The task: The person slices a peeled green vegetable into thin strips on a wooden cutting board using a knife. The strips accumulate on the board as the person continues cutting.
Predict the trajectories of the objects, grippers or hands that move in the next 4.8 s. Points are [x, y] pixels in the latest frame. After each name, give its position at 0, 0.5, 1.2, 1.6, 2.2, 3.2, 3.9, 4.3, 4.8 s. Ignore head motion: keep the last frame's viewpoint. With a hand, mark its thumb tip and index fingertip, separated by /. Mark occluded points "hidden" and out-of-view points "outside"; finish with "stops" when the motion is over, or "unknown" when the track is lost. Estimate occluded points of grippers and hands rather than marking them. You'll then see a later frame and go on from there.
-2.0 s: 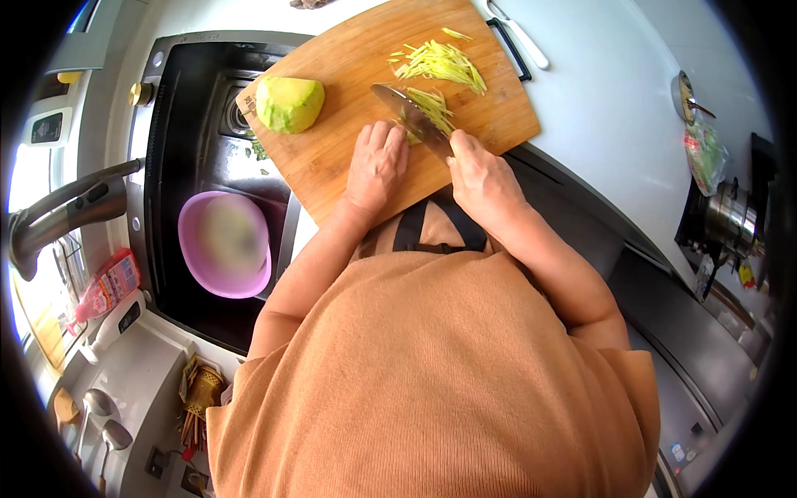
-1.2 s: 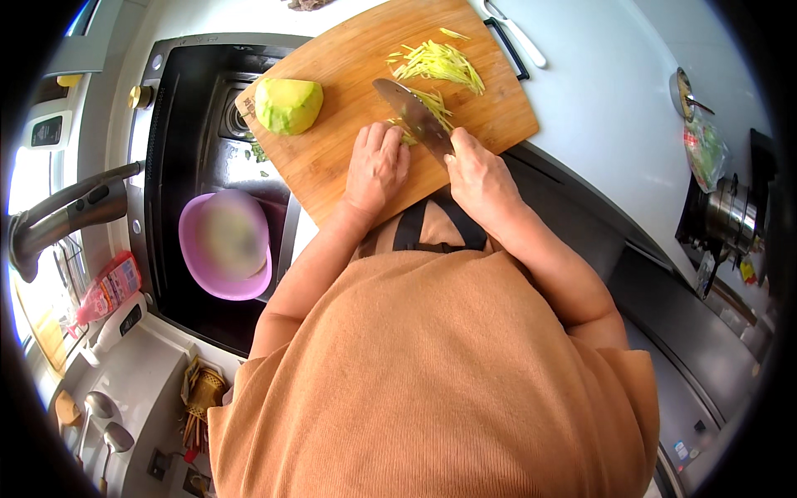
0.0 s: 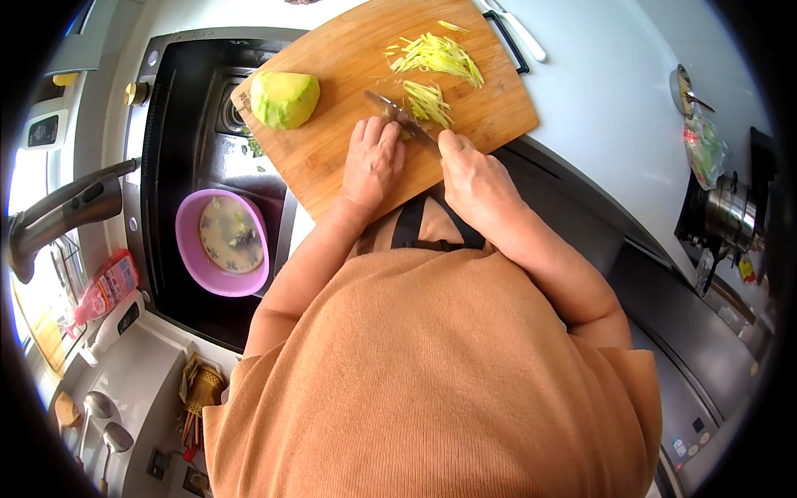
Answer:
kitchen knife: [405, 120] [410, 111] [401, 114] [409, 118] [398, 113] [433, 85] [461, 103] [461, 99] [455, 104]
bunch of thin green vegetable strips: [426, 105] [429, 101] [425, 101] [426, 101] [424, 103] [440, 63] [447, 54] [441, 53] [438, 60]
left hand: [397, 141]/[399, 129] [398, 141]/[400, 127] [394, 139]/[398, 126] [393, 141]/[395, 126] [393, 139]/[395, 130] [344, 127]/[342, 116] [437, 72]/[429, 64] [417, 65]/[411, 62] [403, 54]/[397, 46]
right hand: [453, 164]/[451, 152] [451, 150]/[456, 143] [444, 159]/[444, 149] [450, 158]/[453, 152] [438, 154]/[441, 146] [492, 113]/[485, 100] [496, 99]/[490, 98] stops

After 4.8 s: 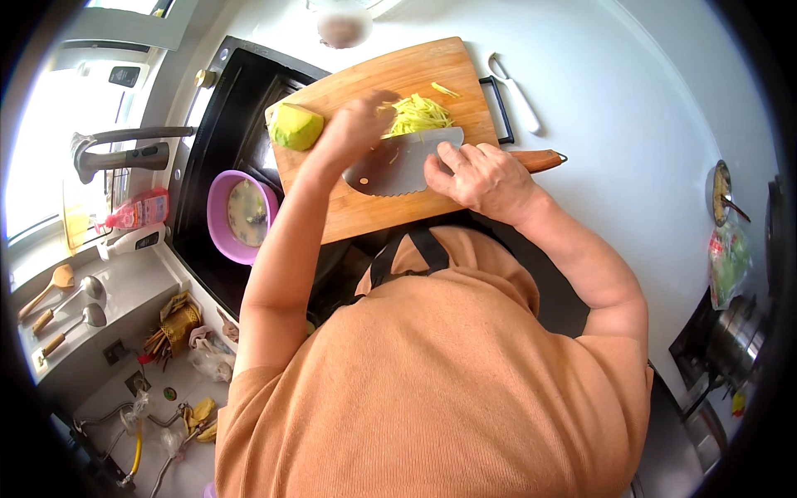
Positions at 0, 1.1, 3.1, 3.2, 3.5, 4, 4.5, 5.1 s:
kitchen knife: [405, 163] [386, 177] [384, 173] [384, 172] [384, 172] [381, 168] [375, 163] [378, 150]
peeled green vegetable chunk: [295, 127] [302, 122] [379, 172] stops
left hand: [388, 111]/[393, 101] [313, 125]/[280, 94] [376, 183]/[365, 152] [376, 183]/[366, 153] [377, 187]/[366, 156] [380, 190]/[371, 164] stops
right hand: [455, 164]/[443, 161] [423, 190]/[422, 180] [434, 218]/[429, 205] [434, 219]/[429, 206] [433, 218]/[431, 209] [430, 213]/[427, 204] [423, 205]/[418, 195] [417, 186]/[413, 177]

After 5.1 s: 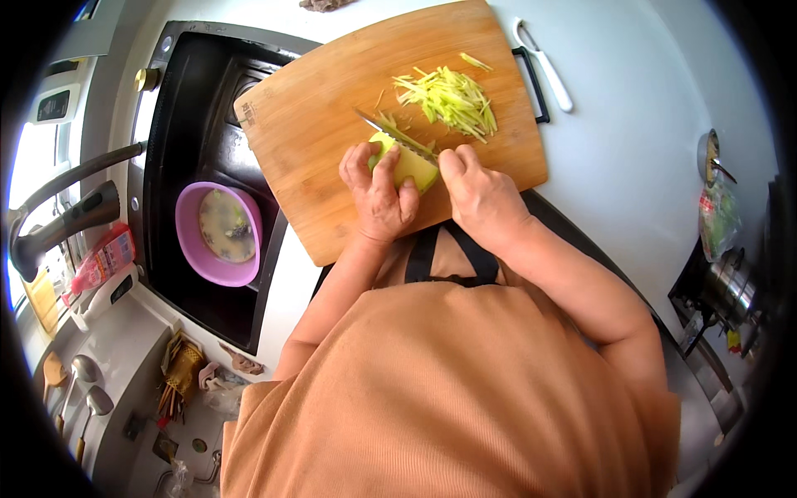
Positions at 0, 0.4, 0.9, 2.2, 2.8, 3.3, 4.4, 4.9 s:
kitchen knife: [401, 137] [420, 138] [429, 155] [435, 166] [410, 154] [398, 145] [398, 135] [417, 152]
right hand: [455, 178]/[453, 169] [488, 186]/[483, 173] [496, 206]/[489, 190] [506, 217]/[501, 207] [475, 202]/[471, 192] [458, 191]/[455, 181] [441, 167]/[435, 137] [482, 198]/[472, 176]

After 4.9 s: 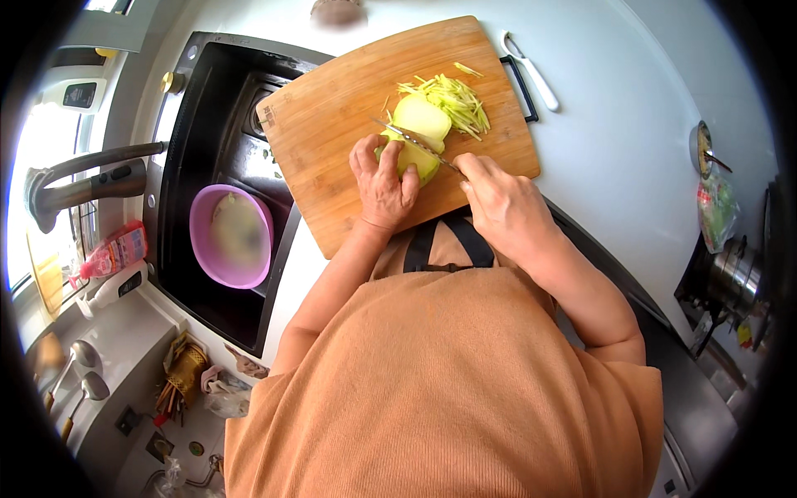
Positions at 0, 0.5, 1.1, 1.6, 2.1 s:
kitchen knife: [418, 144] [419, 145] [407, 138] [398, 137] [390, 130]
right hand: [477, 184]/[467, 164] [483, 186]/[473, 167] [462, 177]/[456, 162] [448, 173]/[441, 156] [435, 165]/[432, 151]

